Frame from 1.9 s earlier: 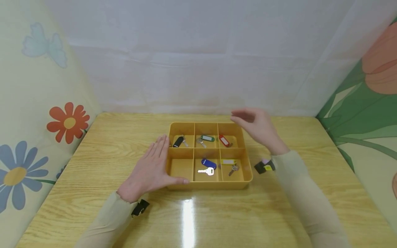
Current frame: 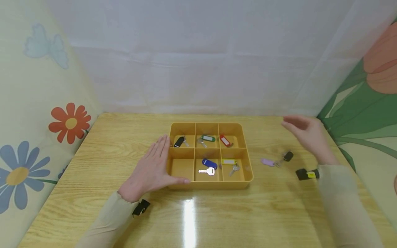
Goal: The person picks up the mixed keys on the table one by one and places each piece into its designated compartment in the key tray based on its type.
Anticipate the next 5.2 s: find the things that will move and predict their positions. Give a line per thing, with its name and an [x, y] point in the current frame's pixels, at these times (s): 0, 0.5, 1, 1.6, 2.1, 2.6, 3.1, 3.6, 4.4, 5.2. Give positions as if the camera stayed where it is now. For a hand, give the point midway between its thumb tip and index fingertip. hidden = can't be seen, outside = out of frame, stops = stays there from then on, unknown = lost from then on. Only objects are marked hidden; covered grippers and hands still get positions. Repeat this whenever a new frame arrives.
right hand: [277, 120] [283, 124] [285, 131] [284, 140] [282, 146] [280, 149] [279, 152] [279, 156] [283, 159] [286, 151]

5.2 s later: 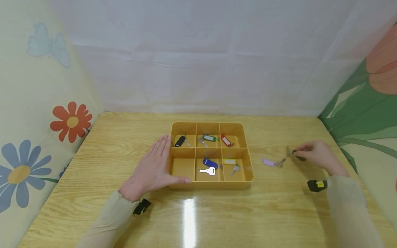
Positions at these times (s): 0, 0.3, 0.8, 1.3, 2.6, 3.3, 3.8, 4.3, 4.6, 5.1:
key with black tag: [295, 154] [295, 153] [295, 152] [295, 149] [293, 142] [292, 140] [291, 138] [288, 136] [287, 136] [284, 135]
right hand: [287, 152] [287, 150] [286, 149] [287, 147] [285, 141] [285, 138] [283, 137] [280, 135] [279, 135] [276, 134]

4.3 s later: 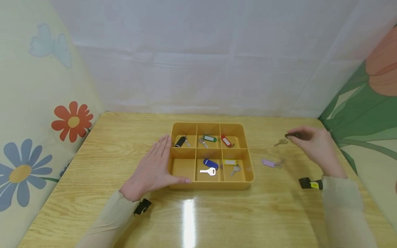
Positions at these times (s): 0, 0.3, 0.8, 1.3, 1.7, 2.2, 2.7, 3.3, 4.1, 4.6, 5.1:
key with black tag: [288, 137] [287, 137] [284, 135] [280, 134] [277, 134] [275, 132] [269, 128] [262, 126] [252, 127] [244, 127] [237, 127]
right hand: [281, 135] [279, 135] [276, 134] [273, 133] [270, 132] [268, 131] [261, 127] [254, 125] [244, 125] [237, 126] [229, 127]

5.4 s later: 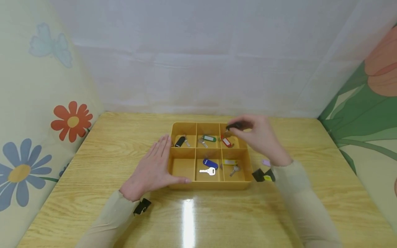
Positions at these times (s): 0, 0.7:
key with black tag: [230, 128] [219, 128]
right hand: [222, 128] [210, 128]

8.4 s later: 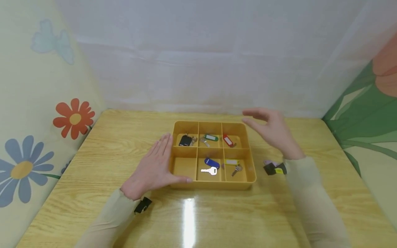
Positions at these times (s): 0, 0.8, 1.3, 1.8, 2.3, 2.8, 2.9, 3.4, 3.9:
right hand: [236, 116] [250, 118] [257, 121] [264, 124] [271, 125] [273, 130] [274, 131] [273, 138] [271, 146]

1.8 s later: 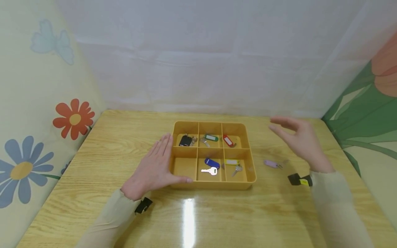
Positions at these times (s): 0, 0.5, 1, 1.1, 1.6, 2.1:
right hand: [264, 124] [271, 125] [273, 130] [274, 131] [273, 138] [271, 146]

